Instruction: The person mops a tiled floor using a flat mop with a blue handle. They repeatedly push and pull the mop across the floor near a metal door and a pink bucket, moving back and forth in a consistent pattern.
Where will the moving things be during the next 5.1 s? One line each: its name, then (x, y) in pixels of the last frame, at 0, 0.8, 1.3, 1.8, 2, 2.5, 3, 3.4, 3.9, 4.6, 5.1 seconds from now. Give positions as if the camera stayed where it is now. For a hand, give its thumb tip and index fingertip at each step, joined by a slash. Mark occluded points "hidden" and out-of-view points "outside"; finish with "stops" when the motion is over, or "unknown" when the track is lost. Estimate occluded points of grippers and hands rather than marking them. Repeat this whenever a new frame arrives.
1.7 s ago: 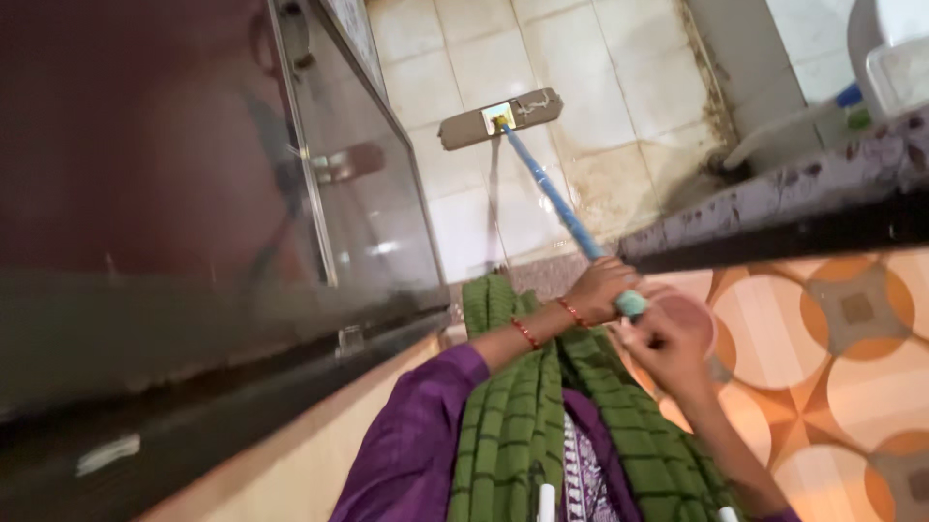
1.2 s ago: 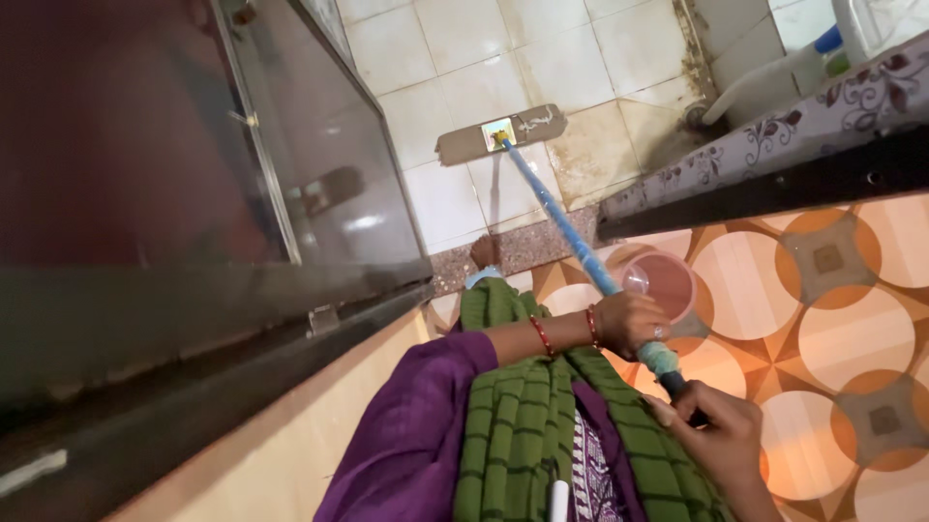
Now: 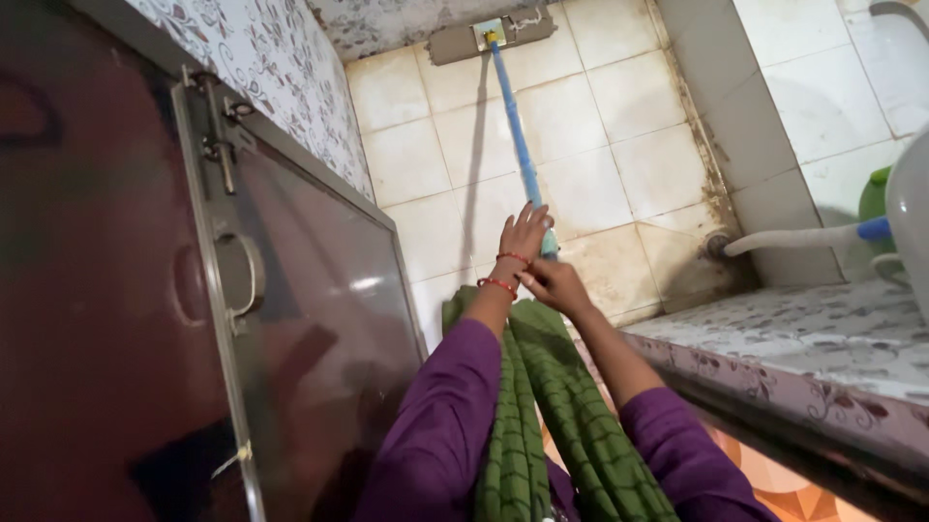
flat mop with blue handle: (517, 133) (559, 413) (546, 367) (504, 145) (484, 115) (509, 196) (542, 421) (537, 425) (480, 252) (482, 230) (555, 422)
left hand: (540, 231)/(547, 226) outside outside (555, 274)/(559, 267) (510, 230)/(521, 216) (532, 323)/(547, 303) outside outside (557, 363)/(549, 356) (522, 325)/(527, 323) outside
right hand: (520, 277)/(530, 275) outside outside (536, 327)/(558, 327) (488, 268)/(500, 259) (519, 371)/(540, 371) outside outside (536, 409)/(563, 426) (513, 406)/(523, 402) outside

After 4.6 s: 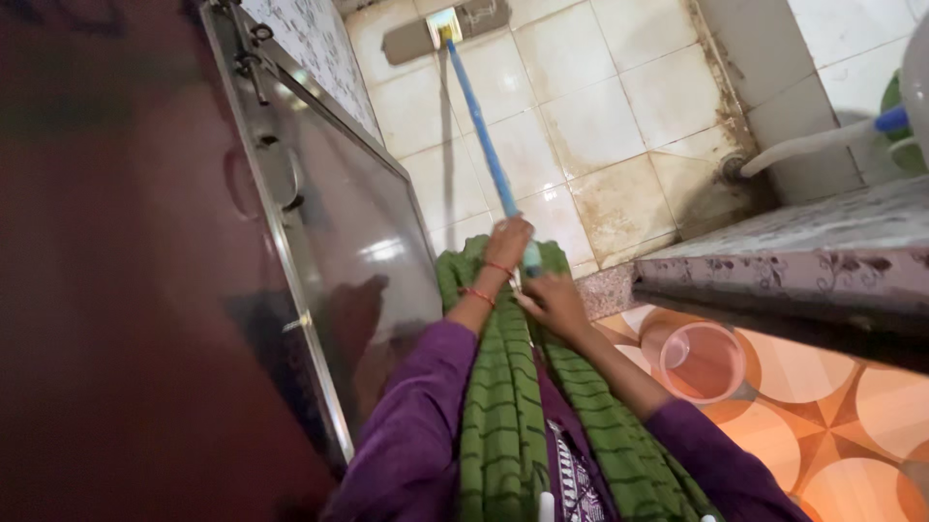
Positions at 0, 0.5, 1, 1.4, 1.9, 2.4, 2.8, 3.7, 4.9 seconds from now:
flat mop with blue handle: (482, 133) (558, 301) (539, 320) (517, 185) (493, 120) (530, 221) (537, 335) (473, 156) (554, 333)
left hand: (526, 235)/(530, 234) (659, 429)/(662, 423) (651, 483)/(657, 474) (612, 309)/(606, 303) (527, 234)/(539, 223) (616, 338)/(619, 325) (670, 495)/(676, 474) (541, 246)/(538, 241) (676, 476)/(676, 460)
right hand: (518, 299)/(528, 295) (683, 500)/(702, 520) outside (604, 362)/(626, 365) (534, 292)/(548, 289) (619, 399)/(638, 405) outside (519, 302)/(552, 302) outside

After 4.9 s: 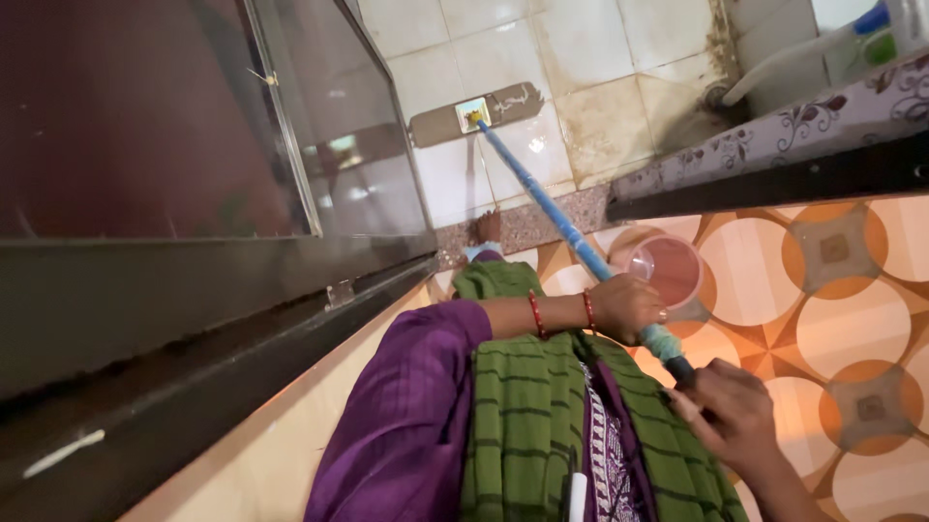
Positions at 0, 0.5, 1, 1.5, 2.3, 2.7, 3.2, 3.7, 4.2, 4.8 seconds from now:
flat mop with blue handle: (541, 197) (506, 98) (451, 19) (469, 72) (540, 170) (514, 65) outside (511, 64) (560, 191) (512, 95)
left hand: (651, 338)/(652, 324) (610, 218)/(606, 208) (503, 133)/(511, 122) (529, 196)/(539, 185) (632, 291)/(626, 280) (606, 153)/(589, 155) (521, 90)/(531, 81) (578, 187)/(572, 184) (659, 333)/(664, 313) (605, 223)/(598, 212)
right hand: (669, 390)/(686, 397) (608, 260)/(626, 258) (505, 179)/(506, 168) (534, 240)/(552, 241) (615, 374)/(652, 377) (581, 214)/(619, 214) (517, 128)/(533, 127) (566, 236)/(587, 238) (698, 390)/(726, 403) (600, 263)/(626, 271)

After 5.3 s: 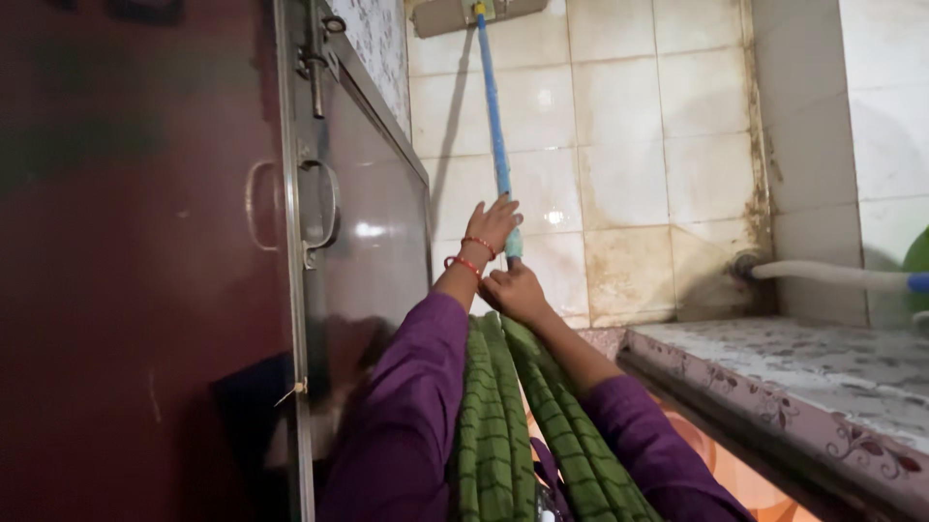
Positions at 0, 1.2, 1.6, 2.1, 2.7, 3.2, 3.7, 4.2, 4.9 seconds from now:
flat mop with blue handle: (493, 113) (546, 337) (535, 240) (483, 121) (556, 236) (569, 387) (519, 310) (475, 180) (537, 312)
left hand: (503, 231)/(518, 221) (617, 491)/(629, 480) (596, 373)/(601, 362) (504, 232)/(515, 227) (581, 353)/(595, 349) outside/(647, 520) (589, 441)/(583, 429) (496, 280)/(505, 274) (566, 427)/(571, 422)
right hand: (483, 288)/(496, 290) outside (583, 439)/(608, 454) (479, 270)/(502, 276) (582, 416)/(603, 432) outside (578, 511)/outside (469, 332)/(487, 344) (565, 507)/(583, 521)

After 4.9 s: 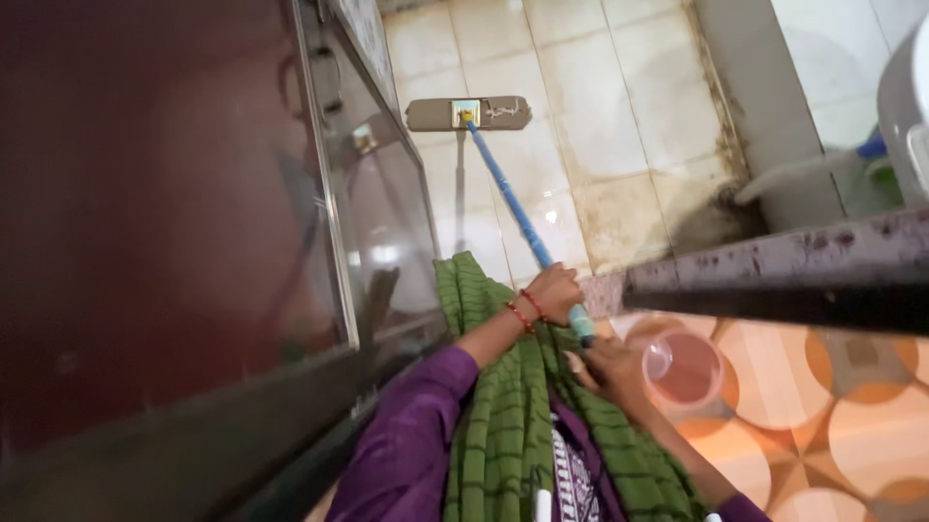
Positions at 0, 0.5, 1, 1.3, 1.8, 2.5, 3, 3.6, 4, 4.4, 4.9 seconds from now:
flat mop with blue handle: (509, 197) (536, 262) (476, 180) (449, 126) (473, 155) (545, 303) (506, 235) (468, 180) (514, 219) (562, 344) (571, 388)
left hand: (565, 310)/(569, 305) (629, 396)/(635, 381) (566, 297)/(559, 283) (504, 207)/(508, 198) (507, 259)/(516, 249) (643, 426)/(649, 411) (603, 346)/(598, 335) (499, 250)/(505, 238) (549, 310)/(563, 296) (660, 481)/(663, 464) outside
right hand: (571, 356)/(590, 363) (662, 435)/(681, 455) (552, 327)/(566, 327) (486, 231)/(506, 239) (502, 335)/(520, 342) (671, 514)/(686, 513) (595, 403)/(617, 405) (491, 304)/(502, 297) (554, 375)/(575, 384) outside outside

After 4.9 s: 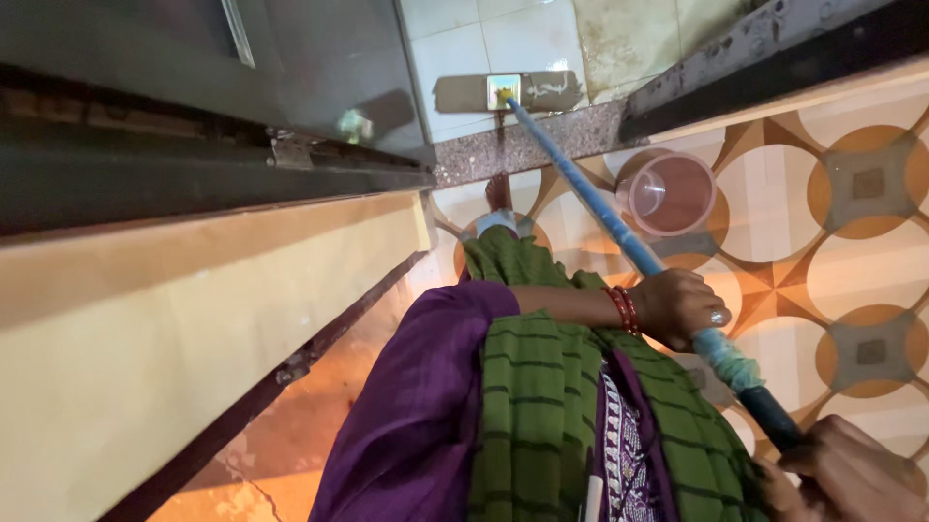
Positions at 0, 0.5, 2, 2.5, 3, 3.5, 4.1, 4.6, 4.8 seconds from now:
flat mop with blue handle: (579, 181) (520, 19) (593, 262) (542, 63) outside (599, 142) (611, 210) (548, 29) outside
left hand: (712, 346)/(705, 324) (614, 148)/(615, 133) (713, 395)/(708, 378) (645, 215)/(637, 207) (546, 131)/(564, 111) (674, 266)/(673, 253) (737, 341)/(736, 327) (677, 186)/(672, 168) (604, 129)/(605, 119)
right hand: (760, 446)/(784, 458) (603, 189)/(622, 191) outside (662, 267)/(685, 288) (547, 178)/(563, 178) (712, 349)/(731, 354) (790, 467)/(819, 474) (696, 222)/(710, 209) (616, 175)/(634, 173)

